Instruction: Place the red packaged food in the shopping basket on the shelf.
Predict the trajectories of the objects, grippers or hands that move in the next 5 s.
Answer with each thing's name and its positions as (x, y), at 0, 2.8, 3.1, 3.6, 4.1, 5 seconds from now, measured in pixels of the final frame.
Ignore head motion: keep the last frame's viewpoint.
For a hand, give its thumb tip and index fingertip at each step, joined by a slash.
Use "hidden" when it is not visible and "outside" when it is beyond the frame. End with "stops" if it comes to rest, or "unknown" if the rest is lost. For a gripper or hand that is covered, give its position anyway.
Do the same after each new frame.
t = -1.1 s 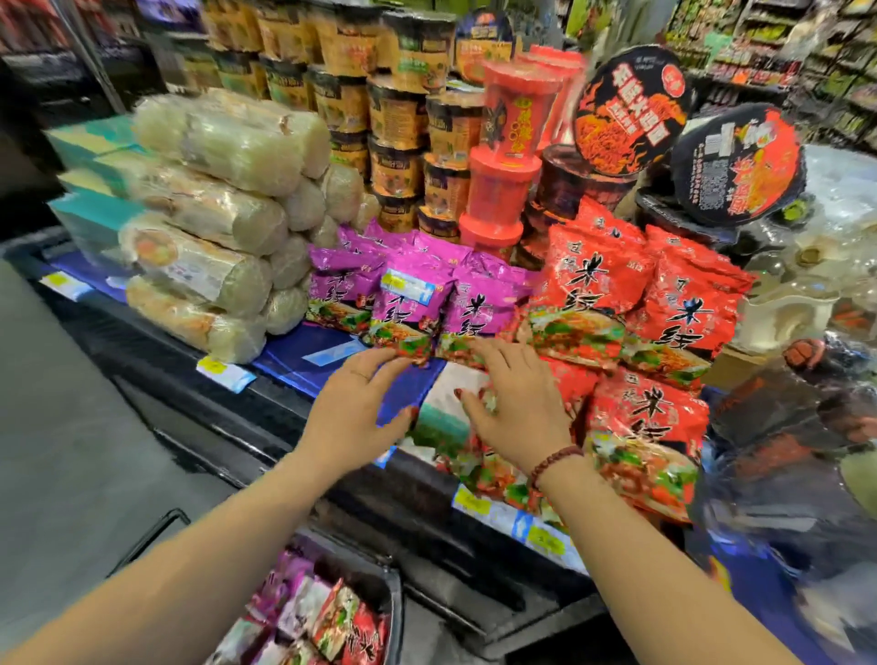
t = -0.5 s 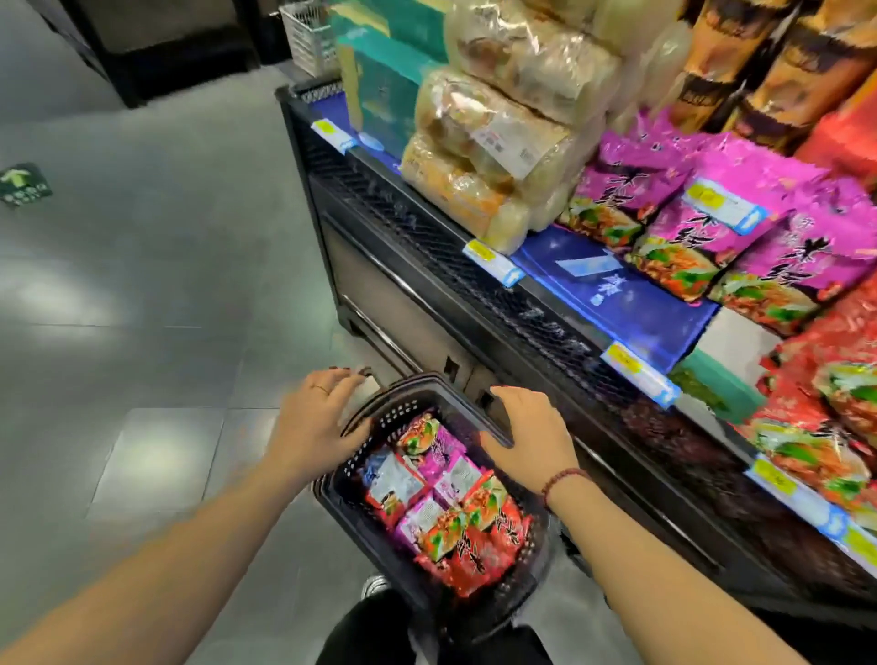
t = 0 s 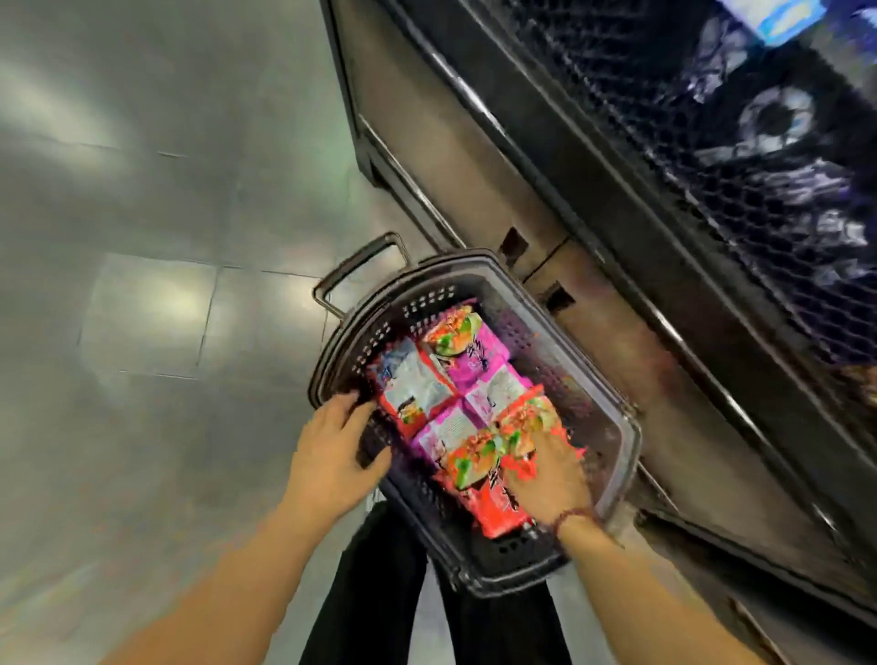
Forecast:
red rice noodle packet: (482, 483) (560, 450) (676, 460) outside hidden hidden
red rice noodle packet: (534, 436) (427, 366) (458, 353) (822, 340) outside outside
left hand: (388, 452)/(371, 413) (426, 413)/(421, 388) (442, 446)/(443, 392) outside unknown
right hand: (501, 466)/(523, 429) (571, 482)/(593, 488) (732, 532)/(765, 520) unknown

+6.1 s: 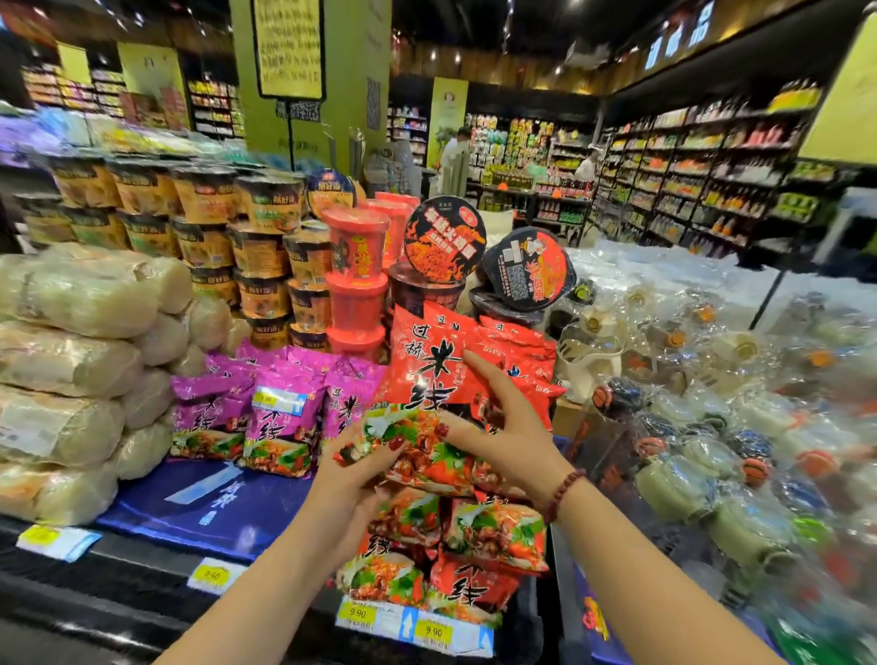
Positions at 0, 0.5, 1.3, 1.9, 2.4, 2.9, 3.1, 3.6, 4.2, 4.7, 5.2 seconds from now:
red rice noodle packet: (422, 400) (485, 280) (459, 300) (460, 288) hidden hidden hidden hidden hidden hidden hidden
left hand: (410, 457)/(400, 424) (426, 394)/(420, 338) (449, 399)/(452, 352) (366, 407)/(364, 373) outside outside outside outside outside outside outside
right hand: (442, 427)/(458, 349) (494, 290)/(519, 238) (468, 312)/(478, 268) (442, 309)/(453, 273) (127, 545)/(138, 481) outside outside outside outside outside outside

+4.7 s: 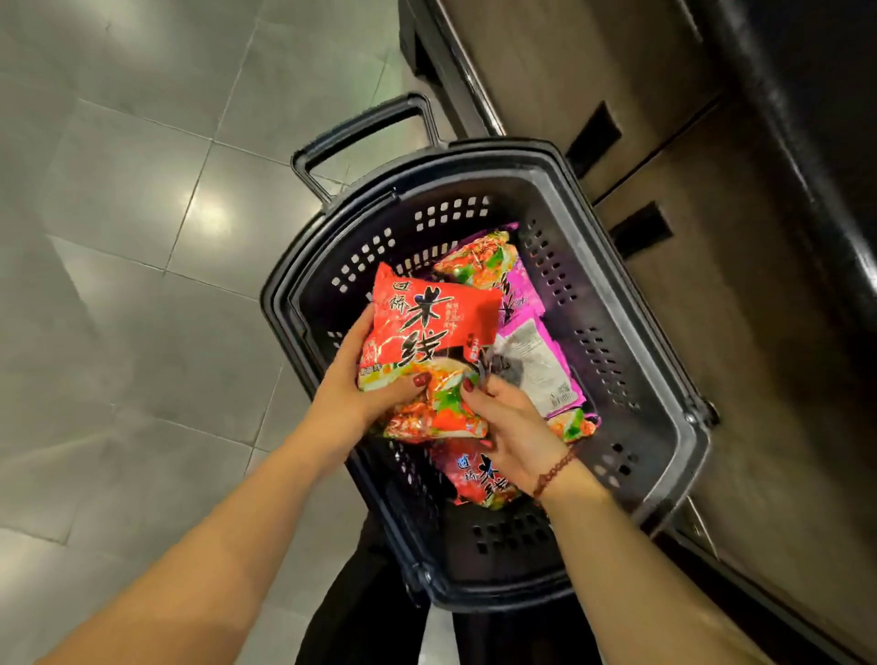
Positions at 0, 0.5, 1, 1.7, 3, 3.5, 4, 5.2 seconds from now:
red rice noodle packet: (428, 354) (398, 351) (391, 360) hidden hidden hidden hidden hidden
red rice noodle packet: (476, 473) (490, 450) (528, 445) hidden hidden hidden hidden hidden
left hand: (430, 385)/(386, 306) (395, 388)/(359, 305) (392, 393)/(347, 307) unknown
right hand: (459, 392)/(449, 377) (495, 459)/(511, 428) (552, 430)/(552, 421) unknown

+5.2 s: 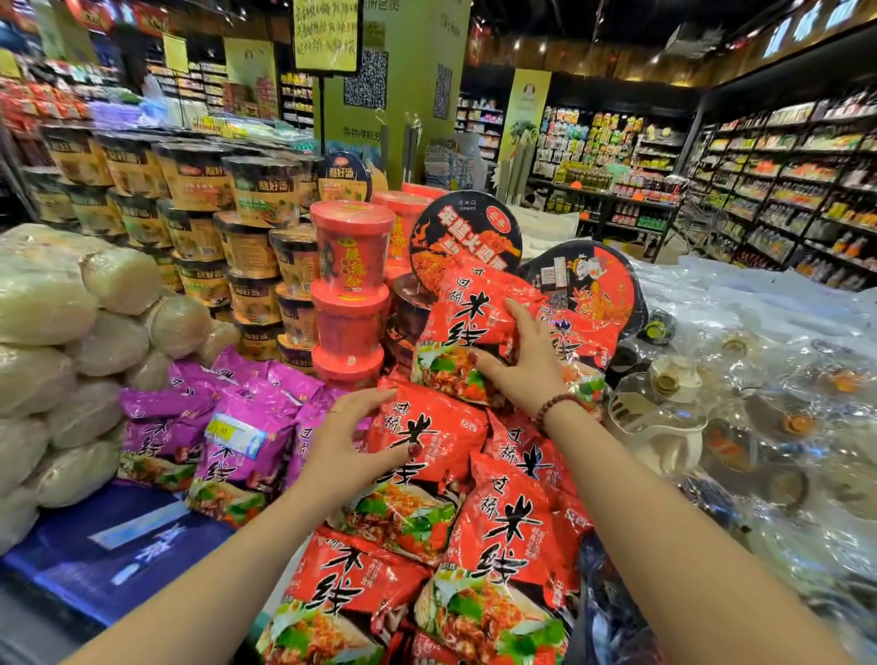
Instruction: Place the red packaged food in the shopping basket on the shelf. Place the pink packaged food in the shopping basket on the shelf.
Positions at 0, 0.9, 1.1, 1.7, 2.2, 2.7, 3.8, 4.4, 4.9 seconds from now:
left hand: (414, 449)/(400, 392) (315, 458)/(310, 403) (136, 522)/(154, 460) outside outside outside outside outside outside
right hand: (470, 350)/(503, 296) (377, 403)/(382, 347) (203, 502)/(219, 428) outside outside outside outside outside outside

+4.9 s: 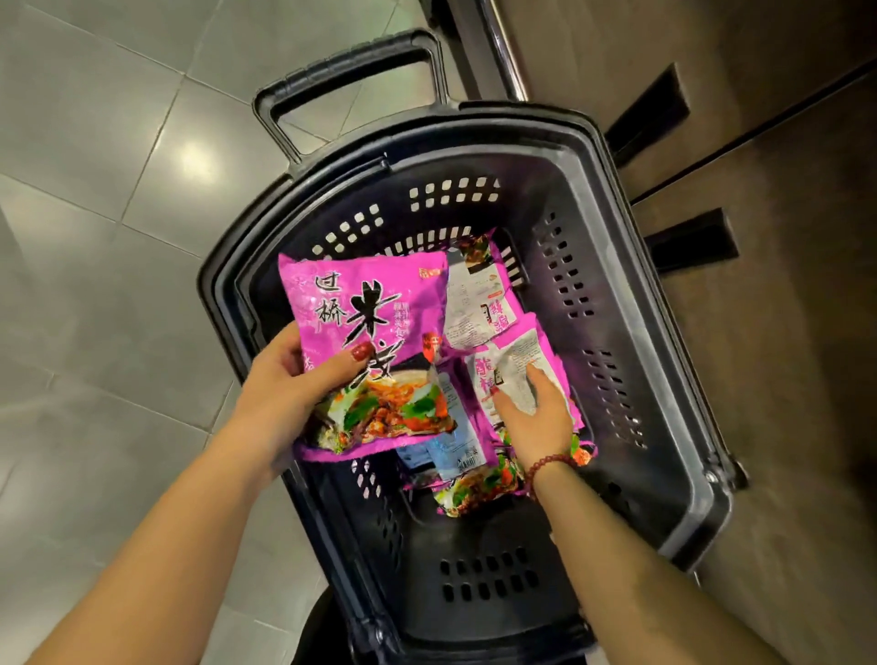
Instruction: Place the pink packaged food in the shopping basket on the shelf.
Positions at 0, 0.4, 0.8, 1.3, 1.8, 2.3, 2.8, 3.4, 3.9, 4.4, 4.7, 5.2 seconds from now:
pink rice noodle packet: (373, 352) (378, 353) (353, 385) hidden hidden hidden hidden hidden hidden hidden hidden hidden
pink rice noodle packet: (521, 377) (526, 360) (542, 366) hidden hidden hidden hidden hidden hidden hidden hidden hidden
left hand: (382, 361)/(356, 328) (378, 382)/(355, 319) (352, 397)/(329, 357) unknown
right hand: (495, 389)/(523, 364) (485, 391)/(534, 341) (526, 388)/(541, 366) unknown

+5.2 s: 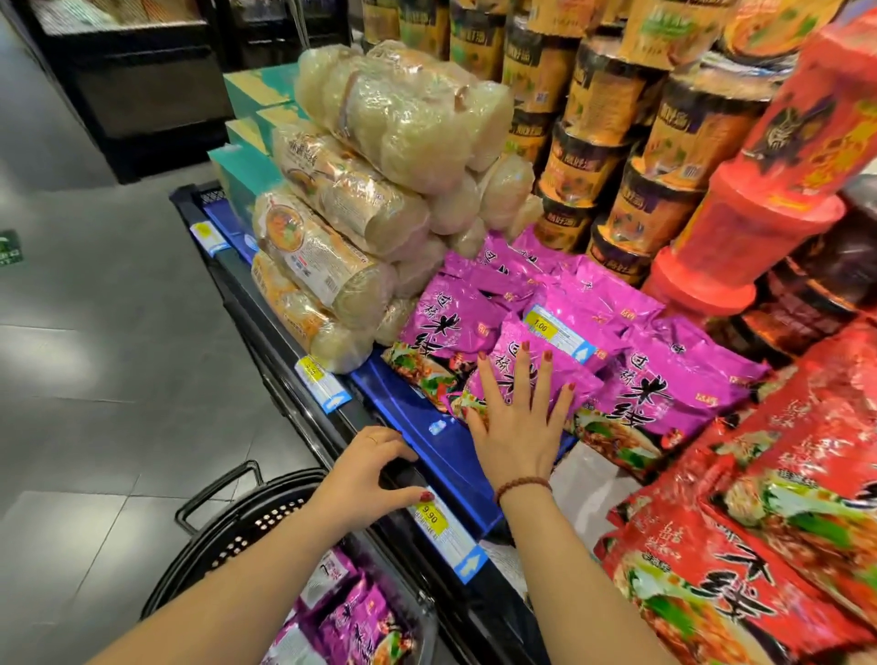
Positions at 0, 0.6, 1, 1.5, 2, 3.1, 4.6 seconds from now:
pink rice noodle packet: hidden hidden outside outside outside (220, 588) (150, 634)
left hand: (434, 494)/(423, 457) (401, 475)/(397, 435) (195, 501)/(200, 472) (162, 616)/(145, 582) (198, 641)/(176, 608) (187, 583)/(202, 565) (127, 631)/(128, 628)
right hand: (469, 407)/(490, 356) (464, 406)/(487, 362) (281, 512)/(306, 456) (261, 587)/(280, 543) (284, 663)/(313, 625) (198, 571)/(194, 569) (249, 615)/(271, 584)

